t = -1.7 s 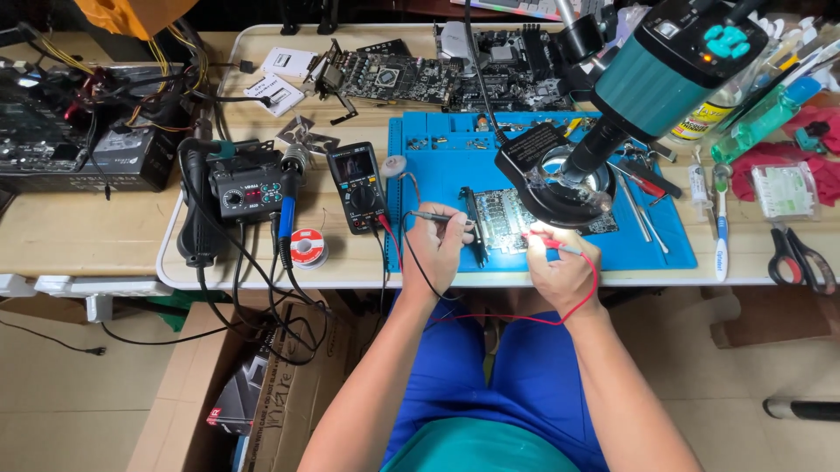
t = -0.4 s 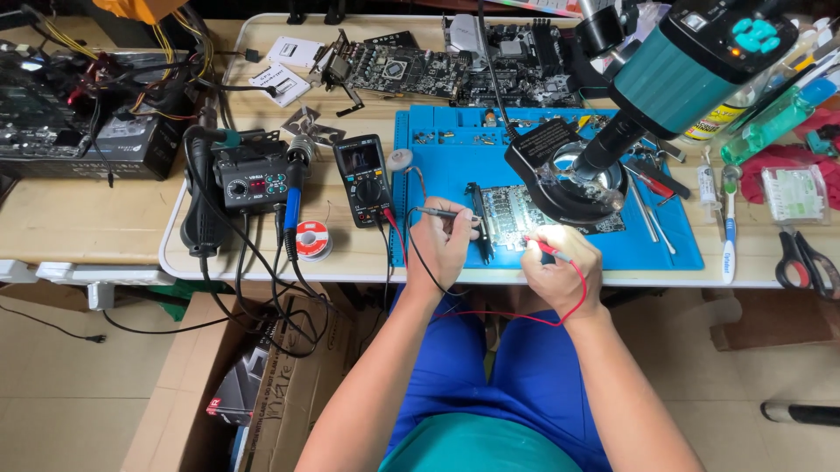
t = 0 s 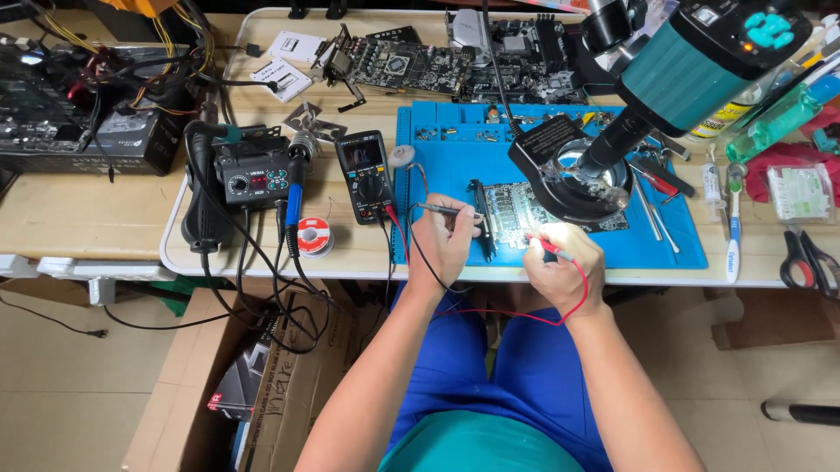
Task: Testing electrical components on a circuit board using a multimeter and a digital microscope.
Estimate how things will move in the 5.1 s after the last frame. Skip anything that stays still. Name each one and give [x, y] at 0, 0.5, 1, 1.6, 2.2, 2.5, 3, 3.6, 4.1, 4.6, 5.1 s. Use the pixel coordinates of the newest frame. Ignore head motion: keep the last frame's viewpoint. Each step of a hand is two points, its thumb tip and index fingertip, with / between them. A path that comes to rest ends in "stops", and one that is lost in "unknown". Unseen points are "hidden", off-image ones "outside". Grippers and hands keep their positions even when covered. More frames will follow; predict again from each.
left hand: [468, 210]/[465, 210] [469, 211]/[466, 210] [469, 211]/[464, 210] [468, 209]/[465, 210] [468, 209]/[465, 210] [469, 209]/[465, 210] [469, 210]/[464, 209] [470, 211]/[467, 210] [470, 205]/[466, 207] [471, 205]/[464, 207] [484, 210]/[484, 208]

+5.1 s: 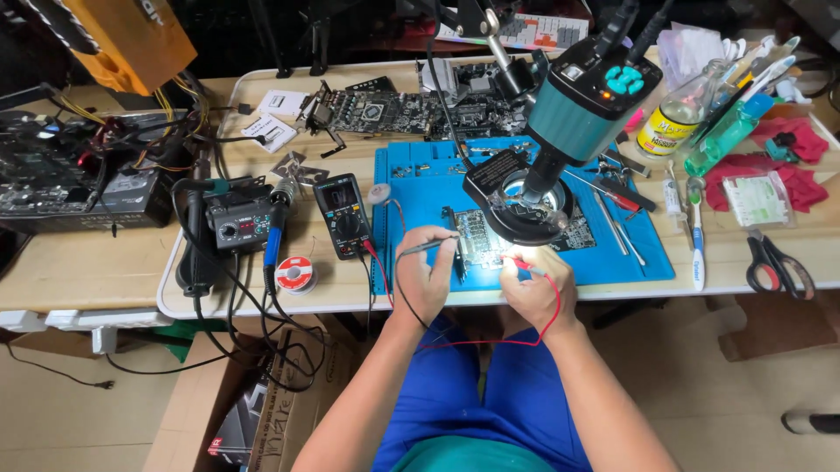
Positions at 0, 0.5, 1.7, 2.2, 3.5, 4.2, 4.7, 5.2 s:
black multimeter probe: [425, 245] [450, 240] [455, 238] [461, 242] [466, 250] stops
left hand: [450, 238]/[450, 237] [474, 239]/[472, 236] [476, 239]/[472, 236] [483, 243]/[479, 243] [489, 253]/[483, 253] stops
right hand: [506, 255]/[510, 257] [512, 254]/[516, 255] [511, 240]/[511, 232] [501, 247]/[504, 241] [511, 256]/[511, 257] stops

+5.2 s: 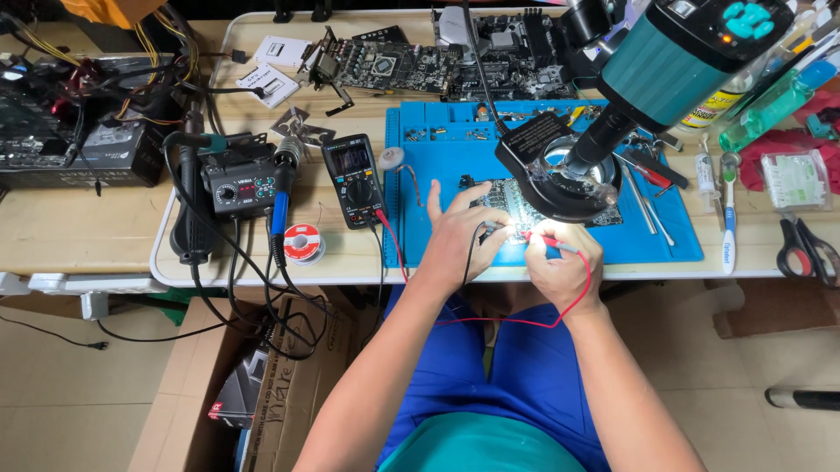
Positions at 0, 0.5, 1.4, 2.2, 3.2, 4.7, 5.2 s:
left hand: [512, 230]/[508, 226] [512, 229]/[508, 227] [510, 229]/[509, 228] [510, 230]/[509, 228] [509, 230]/[506, 226] [495, 231]/[465, 170] [496, 232]/[468, 167]

